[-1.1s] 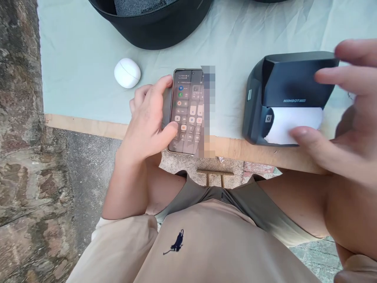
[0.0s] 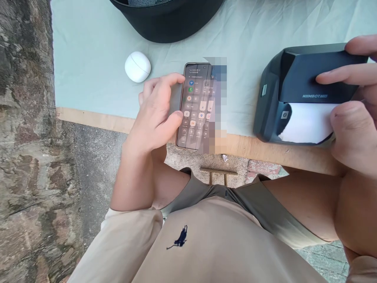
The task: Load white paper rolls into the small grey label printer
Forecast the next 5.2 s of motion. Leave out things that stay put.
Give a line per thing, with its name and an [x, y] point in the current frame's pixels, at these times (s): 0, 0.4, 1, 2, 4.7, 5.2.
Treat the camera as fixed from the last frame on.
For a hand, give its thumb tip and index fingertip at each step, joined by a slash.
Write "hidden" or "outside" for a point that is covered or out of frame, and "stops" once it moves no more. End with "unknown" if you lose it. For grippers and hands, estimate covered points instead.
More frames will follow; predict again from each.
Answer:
smartphone: [195, 106] [195, 106] hidden [220, 97] [192, 103] [192, 104]
right hand: [340, 107]/[322, 67] [328, 111]/[317, 70] [329, 112]/[318, 69] [338, 112]/[322, 64] unknown

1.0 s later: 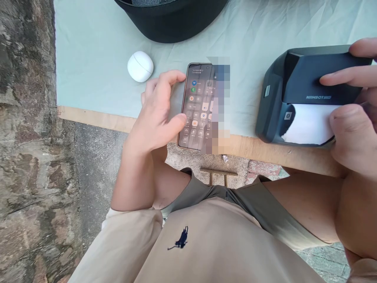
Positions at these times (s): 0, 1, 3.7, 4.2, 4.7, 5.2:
smartphone: hidden [220, 96] [194, 101] [195, 102] [207, 94] [208, 86]
right hand: [333, 113]/[322, 70] [343, 113]/[327, 65] unknown

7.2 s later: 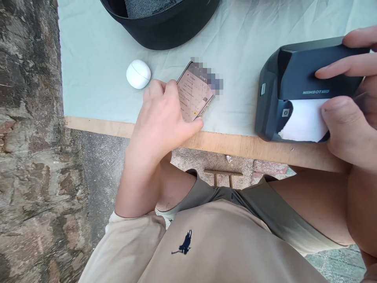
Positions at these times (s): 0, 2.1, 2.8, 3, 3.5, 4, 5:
smartphone: [193, 93] [121, 86] stops
small grey label printer: [306, 91] [299, 91] [296, 79] [270, 92] [276, 85] [262, 84] [251, 84]
white paper roll with small core: [304, 120] [304, 120] [275, 133] [259, 134] [256, 121] [260, 102] hidden
left hand: [196, 122]/[183, 102] [252, 95]/[235, 87] unknown
right hand: [319, 114]/[319, 61] [326, 85]/[350, 31] [314, 107]/[360, 4] [285, 111]/[317, 18] unknown

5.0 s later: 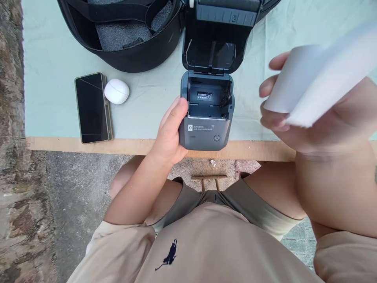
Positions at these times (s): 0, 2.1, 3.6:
small grey label printer: [207, 102] [210, 112] [212, 102]
white paper roll with small core: [306, 83] [258, 95] [258, 95]
white paper roll with wide black core: hidden [227, 96] [215, 115]
left hand: [174, 96]/[206, 94] [190, 97]/[204, 92] [214, 127]/[202, 95]
right hand: [317, 77]/[266, 76] [230, 109]/[221, 84] [236, 92]/[228, 66]

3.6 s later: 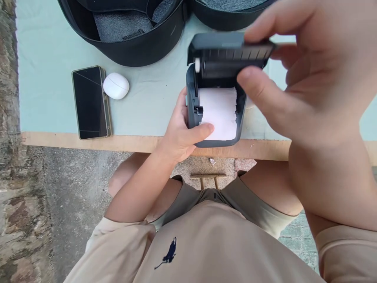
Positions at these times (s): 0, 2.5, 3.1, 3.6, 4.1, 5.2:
white paper roll with small core: [264, 92] [264, 92] [264, 92] [264, 92] [264, 92] [317, 53]
white paper roll with wide black core: [218, 112] [219, 115] [269, 93] [318, 72] [319, 75] [319, 75]
left hand: [218, 124]/[206, 91] [198, 93]/[218, 92] [195, 93]/[218, 92] [191, 90]/[223, 90] [187, 90]/[220, 91] [184, 91]/[220, 91]
right hand: [243, 87]/[235, 60] [237, 98]/[235, 85] unknown

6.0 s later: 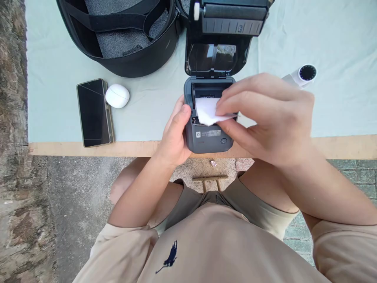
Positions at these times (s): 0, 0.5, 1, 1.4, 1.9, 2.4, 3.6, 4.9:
small grey label printer: [210, 104] [209, 104] [214, 102] [210, 108] [209, 114] [210, 113] [216, 108] [207, 104]
white paper roll with small core: [211, 110] [209, 118] [215, 123] [213, 134] [210, 145] [210, 140] [217, 122] [249, 102]
left hand: [186, 98]/[203, 92] [207, 122]/[199, 96] [215, 132]/[205, 96] [215, 136]/[199, 94] [200, 111]/[209, 96] [177, 97]/[207, 99] [201, 109]/[210, 101] [177, 102]/[199, 103]
right hand: [221, 116]/[220, 120] [219, 123]/[222, 90] [252, 49]/[241, 19] [232, 121]/[229, 101] [218, 126]/[219, 80] [225, 120]/[224, 72] [223, 114]/[217, 100] [297, 85]/[327, 36]

